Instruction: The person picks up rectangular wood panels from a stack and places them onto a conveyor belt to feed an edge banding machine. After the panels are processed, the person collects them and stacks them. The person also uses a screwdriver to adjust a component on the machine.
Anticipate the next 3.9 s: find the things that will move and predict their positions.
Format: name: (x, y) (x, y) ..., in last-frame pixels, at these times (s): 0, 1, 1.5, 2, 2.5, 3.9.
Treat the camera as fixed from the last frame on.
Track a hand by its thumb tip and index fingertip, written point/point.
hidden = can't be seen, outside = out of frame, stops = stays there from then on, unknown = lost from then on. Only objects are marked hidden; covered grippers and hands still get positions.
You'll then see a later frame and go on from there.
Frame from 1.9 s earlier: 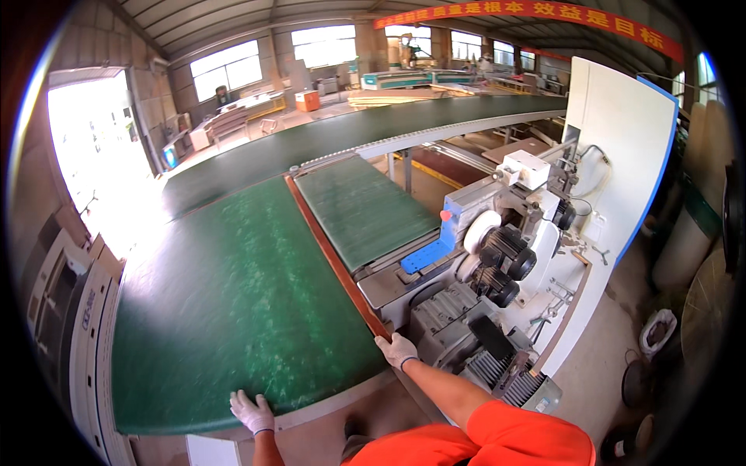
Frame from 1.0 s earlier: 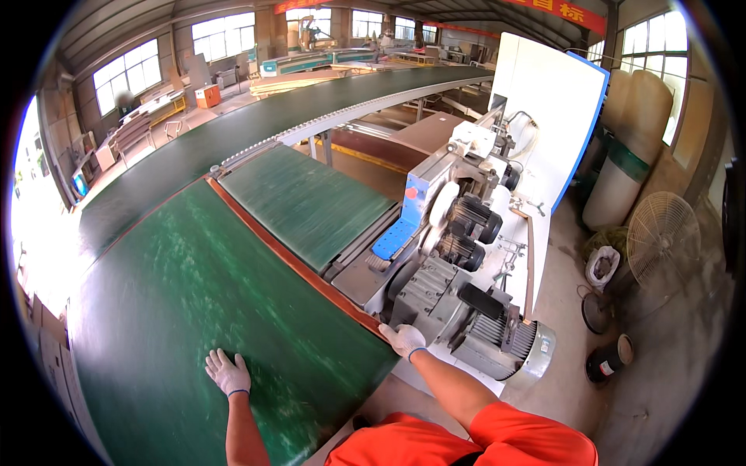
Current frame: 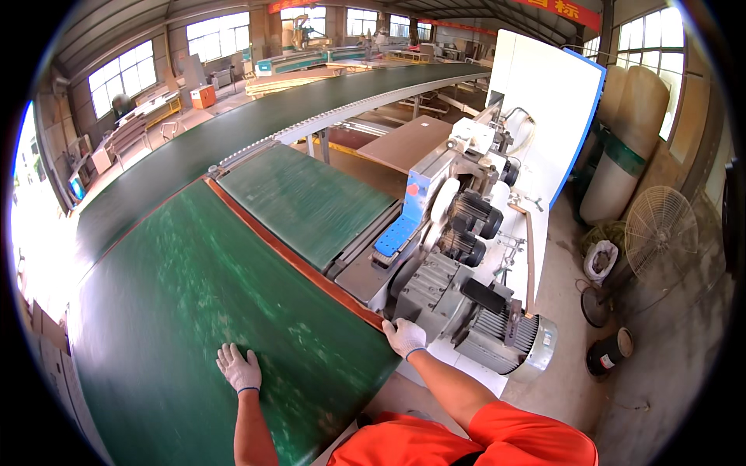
large brown wood panel: (407, 144) (407, 144) (407, 144) (407, 144) (336, 233) (277, 309)
left hand: (249, 353)/(230, 346) (251, 354)/(233, 346) (250, 353)/(232, 345) (275, 346)/(259, 335) (339, 312)/(332, 300) (238, 400)/(236, 400)

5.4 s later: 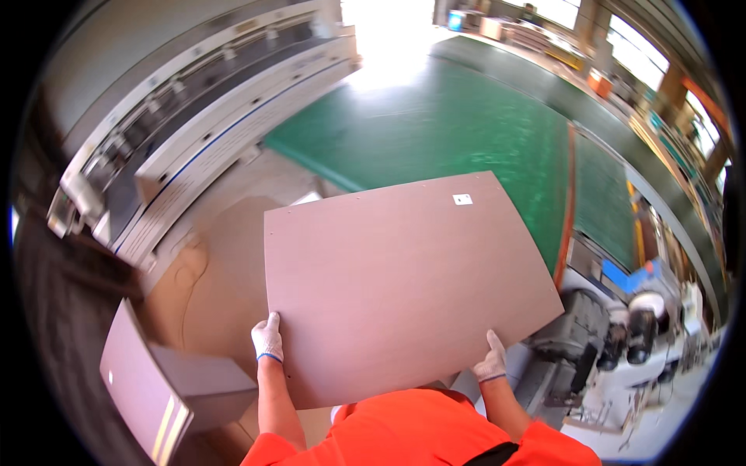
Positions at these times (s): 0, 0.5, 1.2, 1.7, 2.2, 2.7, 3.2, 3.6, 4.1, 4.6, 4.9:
large brown wood panel: (396, 285) (165, 401) (134, 410) (134, 382) (127, 347) hidden hidden hidden hidden hidden hidden
left hand: (272, 311)/(274, 329) outside (204, 454)/(214, 456) (182, 442)/(189, 437) (344, 324)/(344, 324) (462, 227)/(451, 207) (487, 190)/(479, 174) (497, 196)/(494, 180) stops
right hand: (489, 329)/(480, 324) (303, 351)/(299, 353) (236, 376)/(238, 377) (400, 352)/(409, 355) (497, 313)/(499, 313) (549, 285)/(543, 298) (550, 288)/(542, 306) stops

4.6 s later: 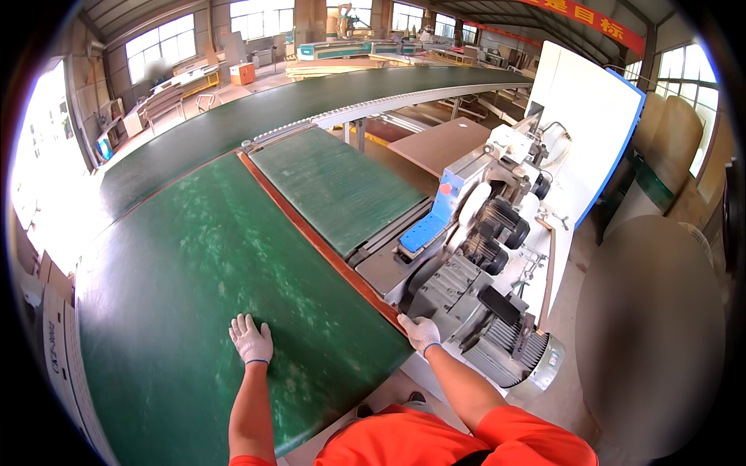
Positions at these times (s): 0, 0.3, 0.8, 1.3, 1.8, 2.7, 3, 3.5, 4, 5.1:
large brown wood panel: (441, 144) (441, 144) (441, 144) (441, 144) (441, 144) (396, 199) (338, 203) (292, 218) (303, 270) hidden
right hand: (400, 317)/(409, 327) (401, 317)/(410, 327) (401, 317)/(410, 327) (401, 317)/(410, 327) (399, 319)/(413, 323) (333, 337)/(340, 308) (316, 357)/(320, 327) (299, 387)/(294, 365) (343, 378)/(346, 355) (441, 422)/(445, 416)

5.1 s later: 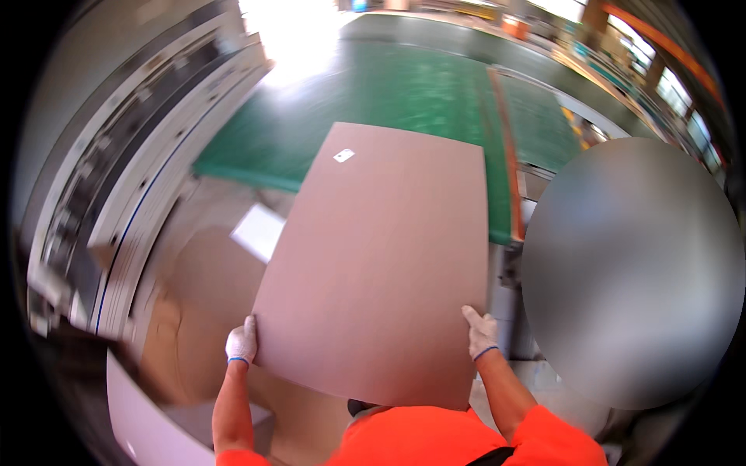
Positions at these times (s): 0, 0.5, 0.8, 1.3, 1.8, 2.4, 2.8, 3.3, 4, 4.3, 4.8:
large brown wood panel: (379, 262) outside outside outside outside (149, 444) (149, 444) hidden hidden hidden hidden
left hand: (250, 316)/(253, 335) outside outside outside outside (313, 387)/(295, 383) (353, 343)/(337, 336) (361, 225)/(353, 193) (373, 221)/(374, 193) stops
right hand: (467, 309)/(471, 314) (319, 349)/(323, 345) (247, 397)/(251, 393) (240, 434)/(239, 417) (381, 373)/(389, 371) (446, 332)/(450, 335) (480, 321)/(480, 320) (524, 233)/(521, 247) (524, 228)/(517, 247) stops

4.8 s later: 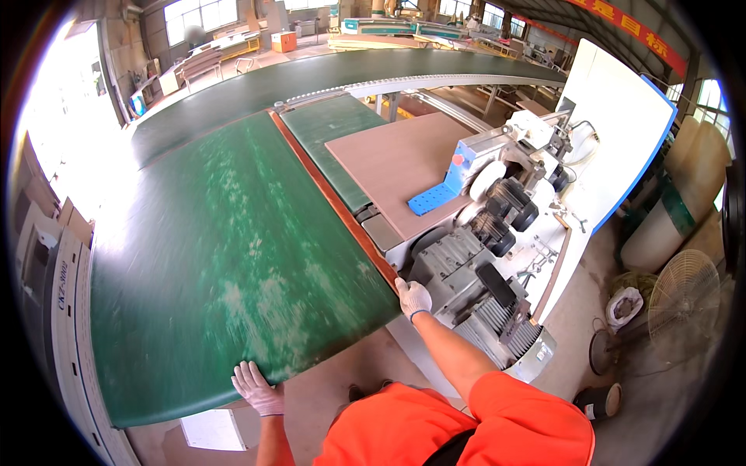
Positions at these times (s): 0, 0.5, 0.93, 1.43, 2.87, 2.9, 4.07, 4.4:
large brown wood panel: (400, 167) (398, 160) (337, 113) (326, 149) outside outside hidden hidden
left hand: (277, 381)/(250, 363) (262, 331)/(247, 321) (282, 220)/(270, 208) (259, 184)/(247, 179) (278, 441)/(280, 427) (268, 450)/(267, 430) outside unknown
right hand: (397, 278)/(406, 287) (365, 272)/(379, 247) (327, 289)/(343, 261) (299, 311)/(303, 289) outside outside (301, 409)/(307, 404) outside

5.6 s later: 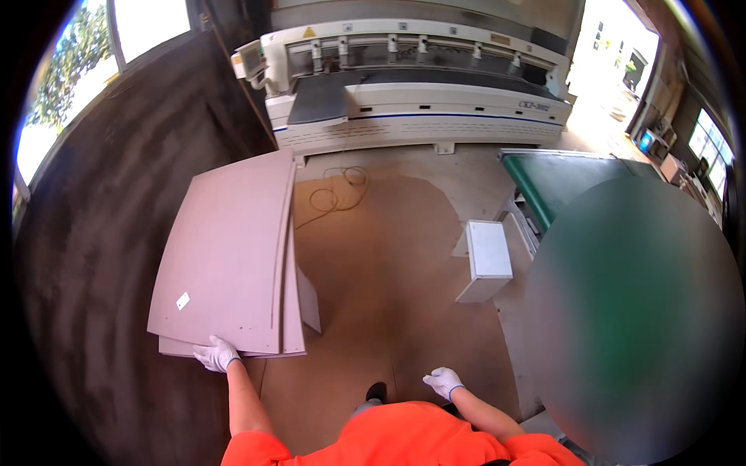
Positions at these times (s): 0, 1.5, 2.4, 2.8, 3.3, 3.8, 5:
large brown wood panel: (225, 254) hidden hidden hidden hidden (446, 200) (446, 200)
small brown wood panel: hidden (654, 368) (663, 343) (676, 333) (667, 315) (605, 312) (266, 288)
left hand: (212, 334)/(197, 345) (620, 319)/(626, 307) (635, 344)/(640, 332) (645, 336)/(646, 323) (638, 294)/(630, 285) (543, 297)/(530, 302) (210, 348)/(213, 358)
right hand: (424, 379)/(433, 383) (616, 373)/(626, 374) (636, 379)/(639, 387) (657, 384)/(660, 394) (648, 356)/(651, 365) (593, 383)/(592, 386) (347, 309)/(346, 310)

